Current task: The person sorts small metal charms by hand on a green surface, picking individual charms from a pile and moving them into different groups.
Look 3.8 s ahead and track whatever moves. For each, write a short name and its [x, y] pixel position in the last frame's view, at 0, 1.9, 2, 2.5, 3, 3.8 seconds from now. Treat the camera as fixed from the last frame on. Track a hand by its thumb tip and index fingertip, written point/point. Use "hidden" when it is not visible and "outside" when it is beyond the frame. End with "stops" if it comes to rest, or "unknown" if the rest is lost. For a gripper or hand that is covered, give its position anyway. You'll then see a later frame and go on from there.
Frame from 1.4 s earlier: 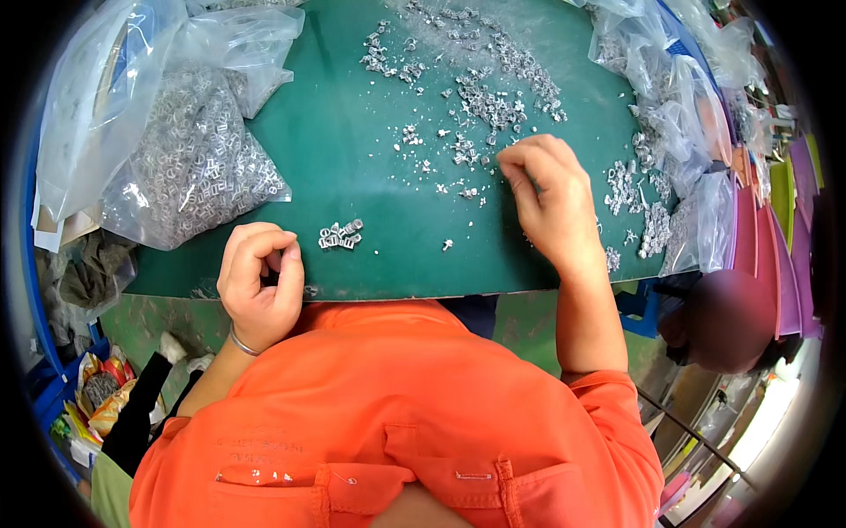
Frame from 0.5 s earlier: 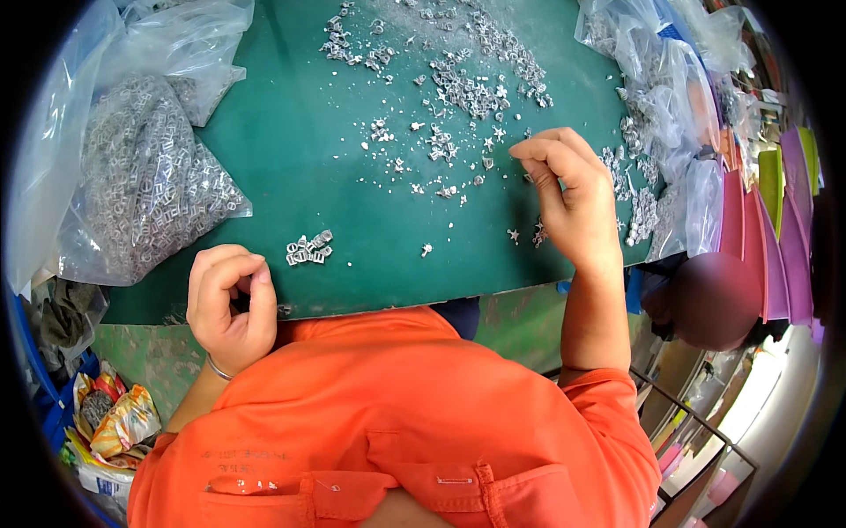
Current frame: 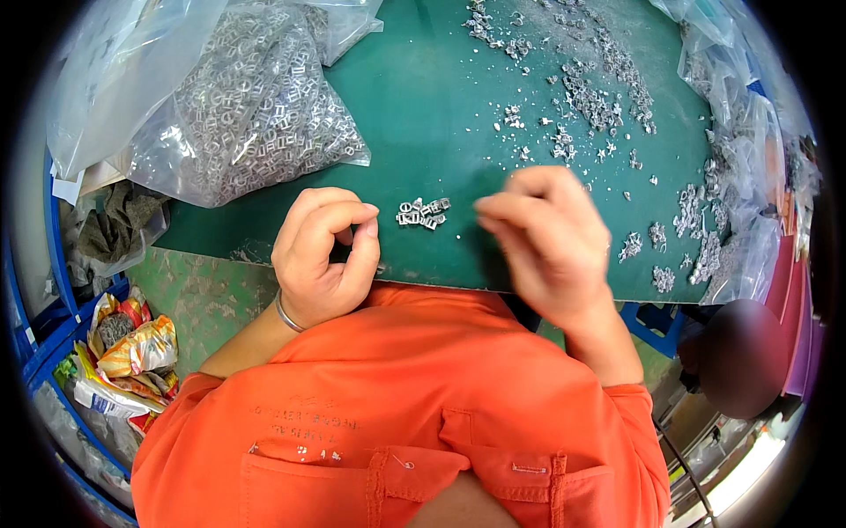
small silver figure charm: hidden hidden hidden hidden [577, 205] [557, 250]
left hand: [364, 219]/[370, 210] [411, 249]/[397, 199] [413, 252]/[402, 196] [406, 239]/[393, 200] [386, 236]/[385, 204] [374, 215]/[378, 193]
right hand: [497, 221]/[494, 205] [470, 197]/[455, 179] [450, 228]/[426, 207] [545, 113]/[540, 101] [594, 219]/[589, 210] [555, 259]/[565, 254]

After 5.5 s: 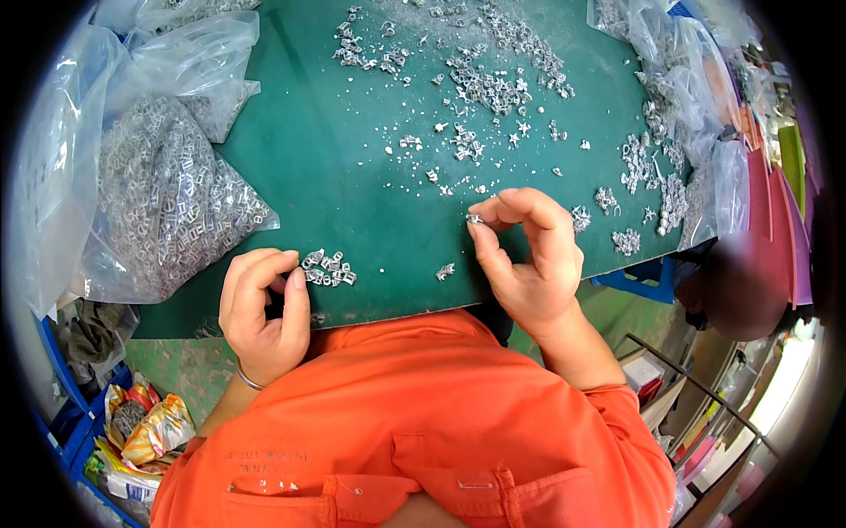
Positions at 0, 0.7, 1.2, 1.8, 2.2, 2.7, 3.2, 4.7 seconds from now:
tiny silver charm: [473, 218] [456, 258] stops
left hand: [295, 270]/[291, 256] [295, 270]/[290, 253] [297, 274]/[292, 258] [283, 266]/[283, 251] [273, 269]/[272, 257] [268, 264]/[268, 257] [278, 268]/[274, 260] [284, 276]/[279, 272]
right hand: [478, 222]/[504, 193] [464, 223]/[459, 207] [473, 194]/[471, 182] [483, 134]/[487, 132] [473, 139]/[471, 135] [541, 118]/[548, 107] [683, 151]/[680, 145] [565, 161]/[566, 151]

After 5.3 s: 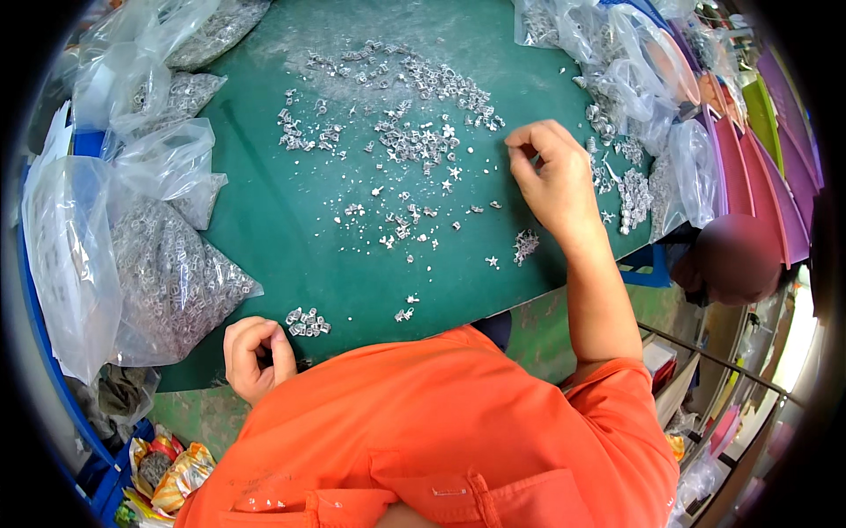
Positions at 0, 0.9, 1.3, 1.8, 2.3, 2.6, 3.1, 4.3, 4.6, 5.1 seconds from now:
right hand: [518, 150]/[511, 142] [502, 128]/[501, 120] [504, 130]/[498, 127] outside outside [501, 121]/[486, 110] [481, 113]/[474, 104] [497, 97]/[486, 88] [469, 142]/[457, 130] [479, 119]/[476, 112]

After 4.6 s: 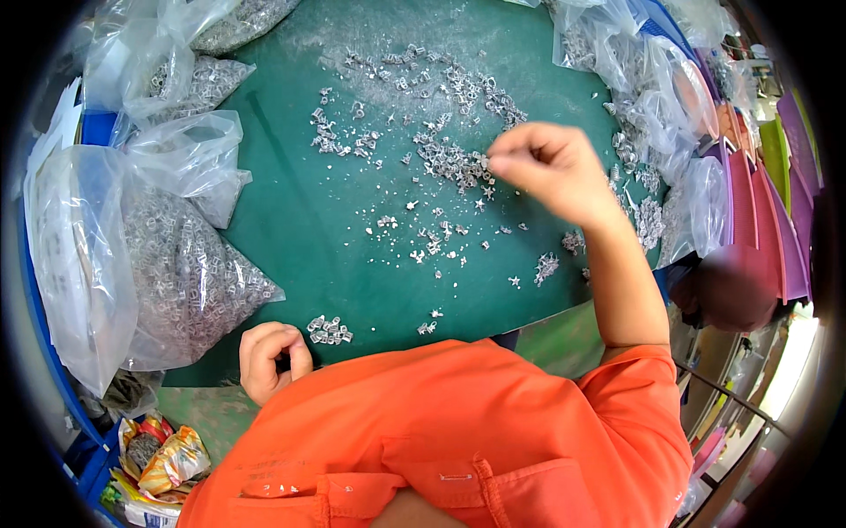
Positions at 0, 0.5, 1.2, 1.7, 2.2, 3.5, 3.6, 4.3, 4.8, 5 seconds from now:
square silver letter charm: hidden hidden hidden hidden hidden [464, 119] [468, 115] [319, 138] hidden hidden
left hand: [297, 335]/[293, 334] [298, 335]/[294, 333] [300, 336]/[295, 334] [300, 337]/[295, 335] [298, 335]/[294, 334] [302, 335]/[298, 334] [303, 336]/[299, 335] [315, 334]/[309, 335] stops
right hand: [504, 163]/[494, 148] [513, 139]/[511, 131] [464, 164]/[457, 147] [481, 205]/[460, 173] [486, 121]/[475, 91] [477, 118]/[467, 121] [482, 115]/[471, 116] [315, 124]/[317, 134] [189, 24]/[183, 50] [209, 10]/[180, 49]

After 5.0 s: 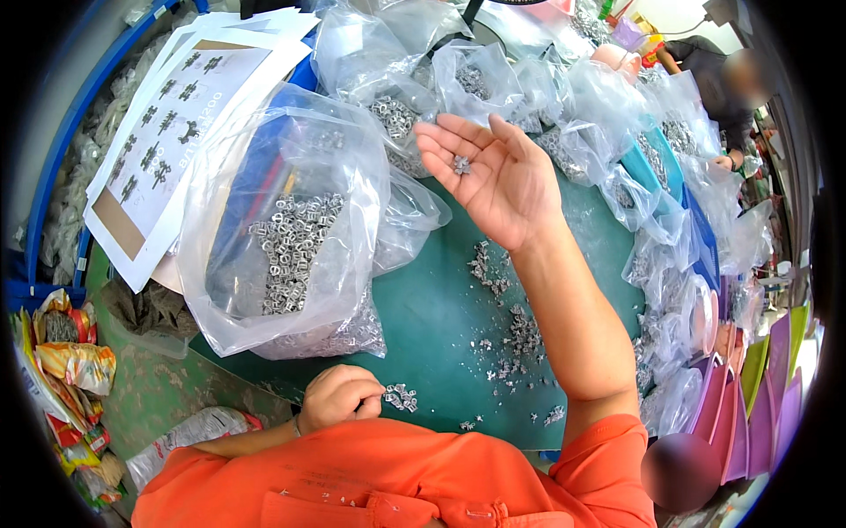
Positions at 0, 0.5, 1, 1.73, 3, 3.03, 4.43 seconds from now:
small grey metal charm: [461, 165] [497, 216] [553, 88] hidden hidden hidden hidden
left hand: [375, 391]/[378, 390] [374, 391]/[377, 390] [371, 391]/[374, 388] [368, 390]/[372, 388] [351, 383]/[357, 382] [351, 382]/[357, 381] [364, 372]/[368, 372]
right hand: [487, 119]/[441, 118] [508, 214]/[490, 205] [557, 83]/[549, 75] [552, 205]/[546, 195] [587, 339]/[586, 331] [593, 342]/[593, 336] [670, 256]/[670, 242]

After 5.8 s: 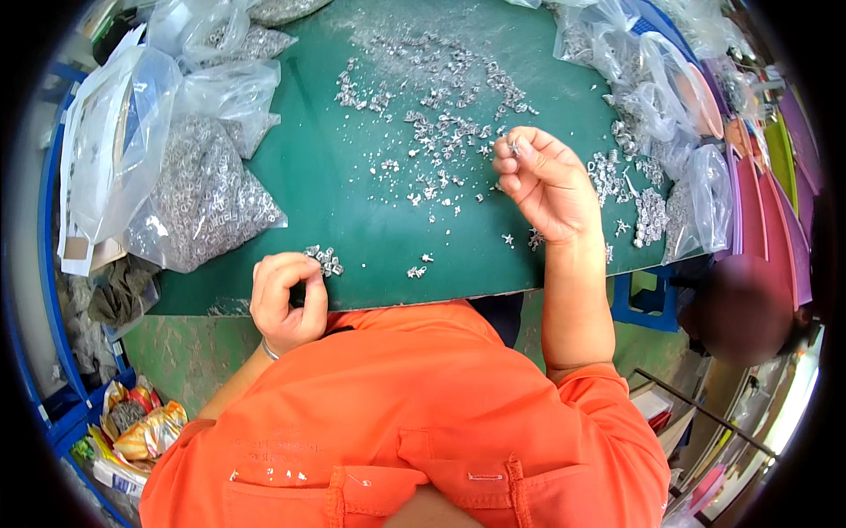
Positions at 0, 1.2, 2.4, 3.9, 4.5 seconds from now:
left hand: [312, 270]/[310, 264] [290, 265]/[284, 261] [292, 265]/[287, 263] [297, 269]/[291, 268] [298, 269]/[291, 268]
right hand: [521, 138]/[511, 140] [524, 159]/[525, 147] [493, 151]/[490, 156] [468, 85]/[463, 73] [483, 76]/[478, 60]

